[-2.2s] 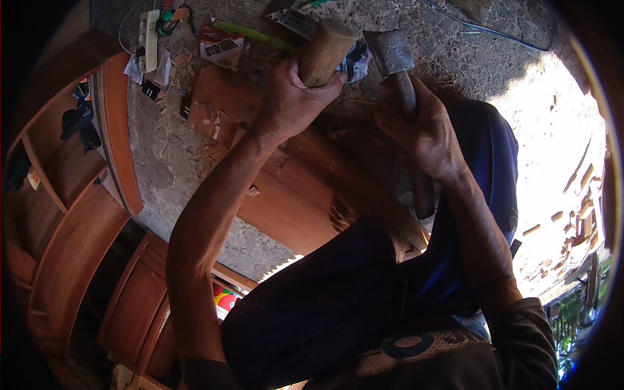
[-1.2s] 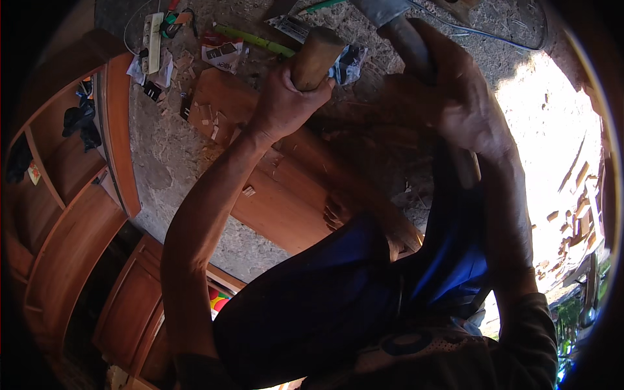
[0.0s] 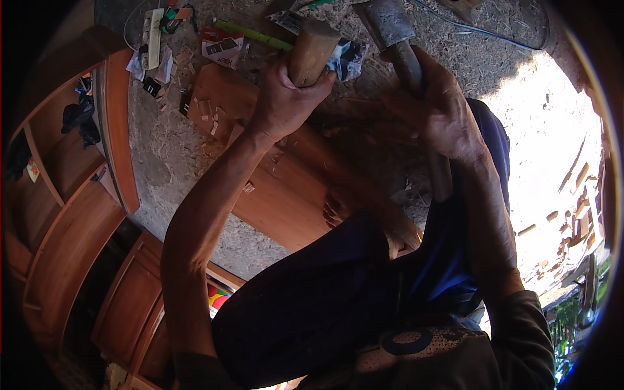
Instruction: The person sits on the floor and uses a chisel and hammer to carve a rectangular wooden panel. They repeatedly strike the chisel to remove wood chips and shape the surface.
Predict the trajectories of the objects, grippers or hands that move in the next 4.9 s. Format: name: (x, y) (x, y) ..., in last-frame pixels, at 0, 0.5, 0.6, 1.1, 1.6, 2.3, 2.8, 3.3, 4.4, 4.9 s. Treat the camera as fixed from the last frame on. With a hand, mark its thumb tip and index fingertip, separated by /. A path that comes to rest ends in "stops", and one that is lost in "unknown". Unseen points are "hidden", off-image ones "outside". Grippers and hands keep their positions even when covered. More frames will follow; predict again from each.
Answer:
wooden-handled chisel: (307, 64) (322, 69) (322, 69) (322, 79) (311, 86) (300, 64) (301, 68) (306, 73) (309, 64) (305, 69)
hatchet used as a hammer: (409, 70) (418, 67) (436, 55) (392, 80) (410, 89) (405, 87) (404, 85) (402, 70) (387, 62) (402, 74)
left hand: (333, 76)/(323, 76) (343, 84)/(332, 69) (346, 85)/(336, 68) (347, 92)/(338, 72) (337, 105)/(331, 94) (330, 77)/(323, 75) (327, 84)/(318, 79) (329, 90)/(323, 77) (332, 74)/(322, 69) (331, 82)/(322, 80)
right hand: (387, 89)/(389, 71) (396, 88)/(395, 57) (409, 77)/(401, 36) (397, 106)/(394, 71) (396, 114)/(394, 77) (390, 108)/(391, 77) (389, 109)/(391, 77) (385, 94)/(383, 45) (390, 85)/(377, 48) (385, 99)/(385, 73)

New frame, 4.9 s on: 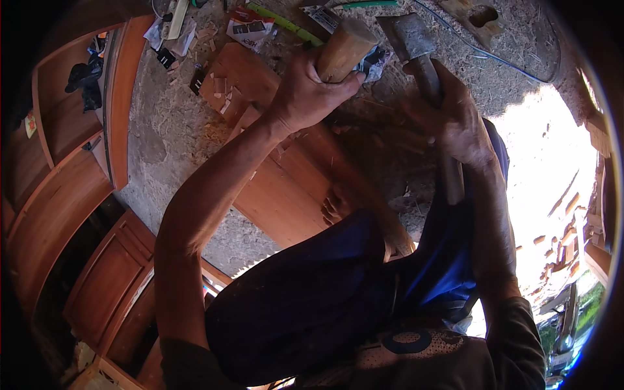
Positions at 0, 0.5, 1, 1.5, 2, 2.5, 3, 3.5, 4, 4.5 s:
wooden-handled chisel: (337, 60) (333, 64) (341, 69) (347, 70) (332, 61) (324, 57) (322, 58) (334, 58) (337, 53) (338, 50)
hatchet used as a hammer: (427, 82) (423, 84) (448, 58) (416, 77) (424, 90) (424, 87) (434, 55) (404, 67) (420, 71) (424, 74)
left hand: (360, 77)/(351, 74) (355, 83)/(348, 74) (361, 90)/(354, 73) (363, 87)/(357, 77) (350, 84)/(345, 82) (348, 76)/(340, 71) (345, 78)/(336, 70) (354, 73)/(344, 63) (357, 70)/(346, 68) (356, 71)/(350, 66)
right hand: (409, 100)/(410, 78) (403, 103)/(408, 77) (425, 78)/(423, 43) (415, 93)/(413, 62) (407, 108)/(406, 81) (404, 103)/(405, 79) (415, 74)/(410, 35) (405, 82)/(403, 48) (404, 93)/(408, 70) (404, 95)/(408, 75)

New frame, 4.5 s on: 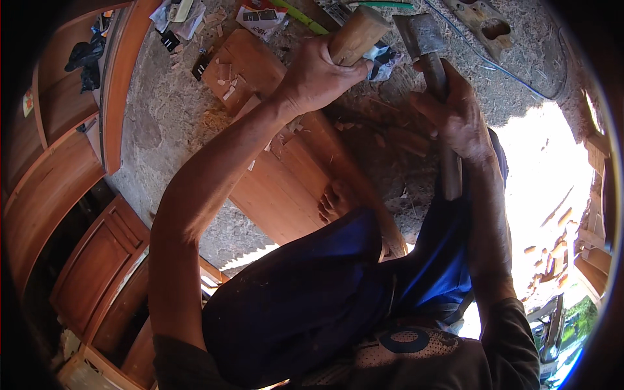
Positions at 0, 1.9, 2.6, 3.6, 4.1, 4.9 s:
wooden-handled chisel: (350, 45) (367, 72) (339, 51) (349, 58) (359, 54) (343, 64)
hatchet used as a hammer: (435, 78) (432, 75) (434, 76) (423, 80) (437, 77) (457, 66)
left hand: (367, 68)/(361, 62) (371, 96)/(362, 89) (357, 70)/(346, 60) (368, 73)/(356, 60) (372, 79)/(361, 68) (359, 82)/(348, 68)
right hand: (414, 96)/(418, 77) (412, 93)/(413, 72) (413, 95)/(414, 72) (412, 96)/(412, 67) (416, 94)/(418, 73) (421, 86)/(424, 56)

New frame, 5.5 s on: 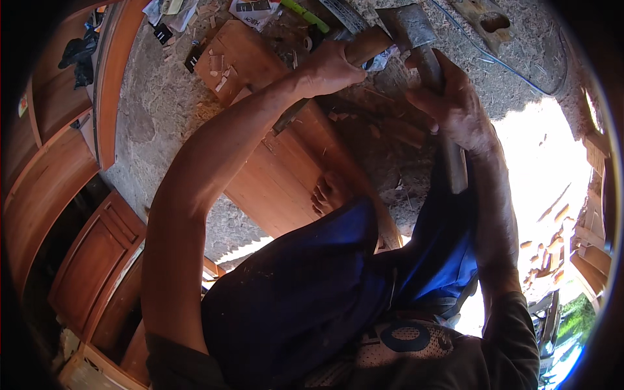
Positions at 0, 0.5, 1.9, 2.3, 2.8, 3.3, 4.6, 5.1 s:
wooden-handled chisel: (359, 51) (286, 41) (189, 133) (205, 138) (223, 153) (195, 151) (254, 136) (240, 150)
hatchet used as a hammer: (429, 72) (434, 81) (402, 126) (383, 133) (230, 165) (305, 160) (477, 93) (471, 85)
left hand: (364, 77)/(355, 73) (311, 74)/(289, 55) (223, 97)/(207, 104) (237, 100)/(220, 109) (244, 110)/(226, 106) (233, 113)/(219, 121) (266, 132)/(248, 123) (253, 151)/(236, 152)
right hand: (411, 94)/(412, 71) (411, 99)/(413, 76) (380, 153)/(385, 121) (366, 158)/(369, 118) (287, 178)/(249, 153) (314, 182)/(300, 145) (468, 100)/(475, 80) (345, 57)/(349, 49)

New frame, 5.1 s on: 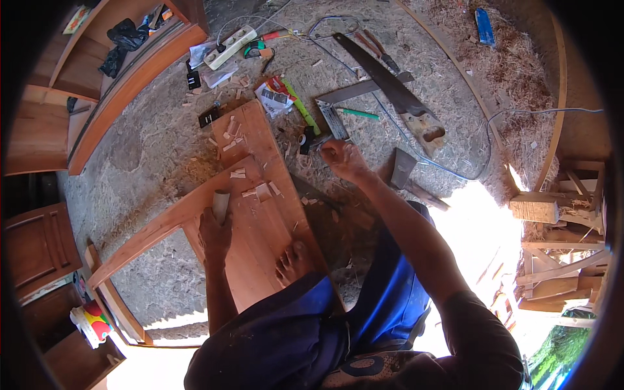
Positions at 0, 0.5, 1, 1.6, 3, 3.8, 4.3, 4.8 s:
wooden-handled chisel: (219, 211) (204, 228) stops
black plate with a white roller wheel: (307, 140) (286, 162) (260, 193) stops
left hand: (229, 216)/(213, 212) (257, 215)/(236, 195) (257, 209)/(249, 189) (266, 216)/(247, 189) (262, 212)/(247, 186) stops
right hand: (322, 157)/(326, 152) (295, 171)/(298, 167) (267, 217)/(264, 202) (274, 210)/(270, 202) (272, 213)/(274, 188) (277, 202)/(275, 197) (279, 201)/(277, 196) (288, 201)/(285, 197)

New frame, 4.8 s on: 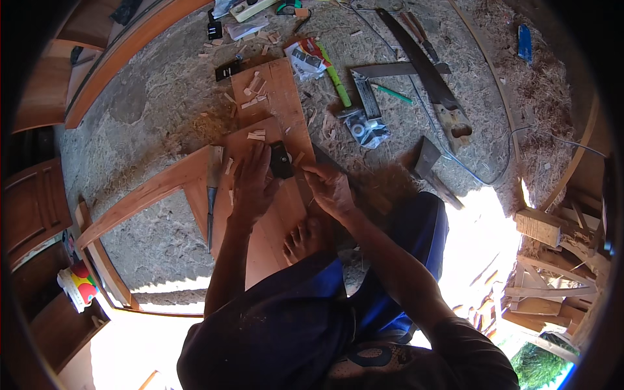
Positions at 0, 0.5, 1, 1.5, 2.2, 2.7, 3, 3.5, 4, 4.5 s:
black plate with a white roller wheel: (280, 160) (262, 185) stops
left hand: (278, 179)/(267, 146) (262, 182)/(259, 163) (272, 257)/(263, 243) (295, 242)/(282, 233) (315, 312)/(313, 290) (310, 297)/(312, 274) (310, 289)/(304, 266) (313, 297)/(295, 262) (297, 283)/(287, 256) (298, 271)/(294, 256)
right hand: (309, 172)/(306, 167) (387, 162)/(388, 149) (362, 199)/(362, 159) (365, 203)/(363, 162) (364, 202)/(355, 172) (367, 197)/(364, 166) (366, 196)/(369, 159) (365, 195)/(370, 158) (351, 180)/(344, 160) (385, 183)/(392, 175)

